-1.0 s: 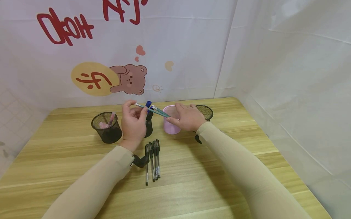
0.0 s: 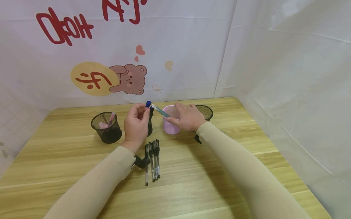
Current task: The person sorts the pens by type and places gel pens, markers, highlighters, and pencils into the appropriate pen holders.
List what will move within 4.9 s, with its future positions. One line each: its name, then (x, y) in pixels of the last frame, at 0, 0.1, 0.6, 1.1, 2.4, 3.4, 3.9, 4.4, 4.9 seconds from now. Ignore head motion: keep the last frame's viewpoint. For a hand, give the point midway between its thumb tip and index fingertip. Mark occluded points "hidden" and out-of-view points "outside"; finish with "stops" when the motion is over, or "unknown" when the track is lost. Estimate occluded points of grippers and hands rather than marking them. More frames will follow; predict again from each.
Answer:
left hand: (147, 107) (147, 108) (147, 108) (148, 111) (136, 130) (139, 138) (140, 141) (143, 145) (145, 147)

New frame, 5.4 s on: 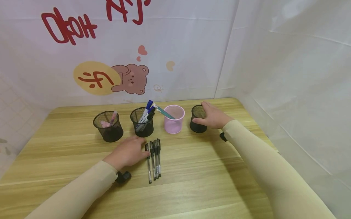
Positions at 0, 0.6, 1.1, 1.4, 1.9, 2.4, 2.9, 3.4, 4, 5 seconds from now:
black gel pen: (149, 163) (148, 163) (146, 163) (145, 163) (142, 163) (140, 163) (140, 159) (144, 152) (153, 137) (164, 121)
left hand: (148, 147) (149, 150) (149, 150) (148, 149) (148, 148) (147, 148) (147, 143) (148, 135) (151, 123) (154, 109)

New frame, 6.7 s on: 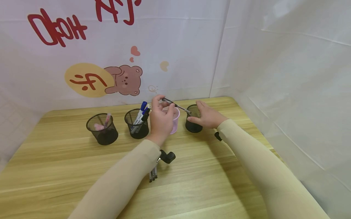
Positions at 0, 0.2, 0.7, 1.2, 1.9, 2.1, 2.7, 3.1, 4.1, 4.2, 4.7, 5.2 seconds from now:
black gel pen: (177, 106) (178, 106) (182, 110) (187, 113) hidden hidden hidden hidden hidden hidden hidden hidden
black gel pen: (148, 166) (148, 166) (148, 166) (148, 166) (148, 166) (148, 166) (148, 166) (148, 166) (147, 163) (146, 163) (147, 163) (142, 163)
left hand: (169, 100) (172, 100) (177, 103) (179, 103) (177, 107) (176, 113) (153, 137) (149, 143) (147, 148) stops

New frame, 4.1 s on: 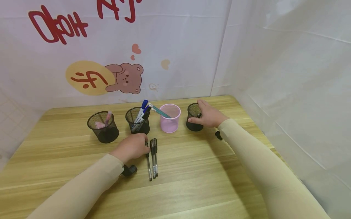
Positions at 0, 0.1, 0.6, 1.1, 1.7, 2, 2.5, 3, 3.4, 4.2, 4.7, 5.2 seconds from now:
black gel pen: (149, 161) (148, 161) (149, 161) (143, 161) (142, 158) (145, 153) (153, 141) (161, 132) (165, 124) (172, 112) (177, 105) (182, 106)
left hand: (148, 147) (147, 147) (147, 149) (147, 147) (148, 141) (149, 135) (153, 126) (156, 117) (158, 112) (161, 104) (167, 99) (174, 100)

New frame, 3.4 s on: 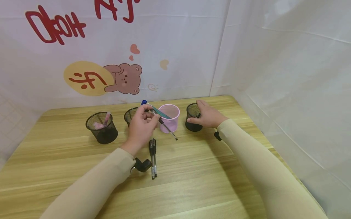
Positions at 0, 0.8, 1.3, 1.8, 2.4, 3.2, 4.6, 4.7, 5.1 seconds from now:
black gel pen: (164, 125) (171, 112) (176, 105) (181, 106) (185, 109) hidden hidden hidden hidden
left hand: (156, 112) (160, 104) (166, 100) (173, 101) (178, 103) (179, 107) (162, 131) (159, 134) (152, 140)

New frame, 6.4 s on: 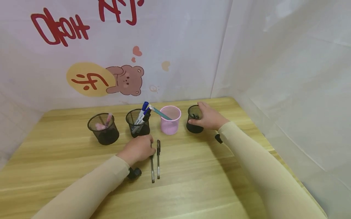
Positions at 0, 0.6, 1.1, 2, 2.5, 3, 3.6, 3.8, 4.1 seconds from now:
black gel pen: (152, 163) (148, 161) (156, 150) (168, 123) (168, 115) (171, 112) (174, 112) (175, 111) (177, 110)
left hand: (153, 148) (153, 144) (157, 133) (160, 113) (159, 107) (160, 106) (164, 105) stops

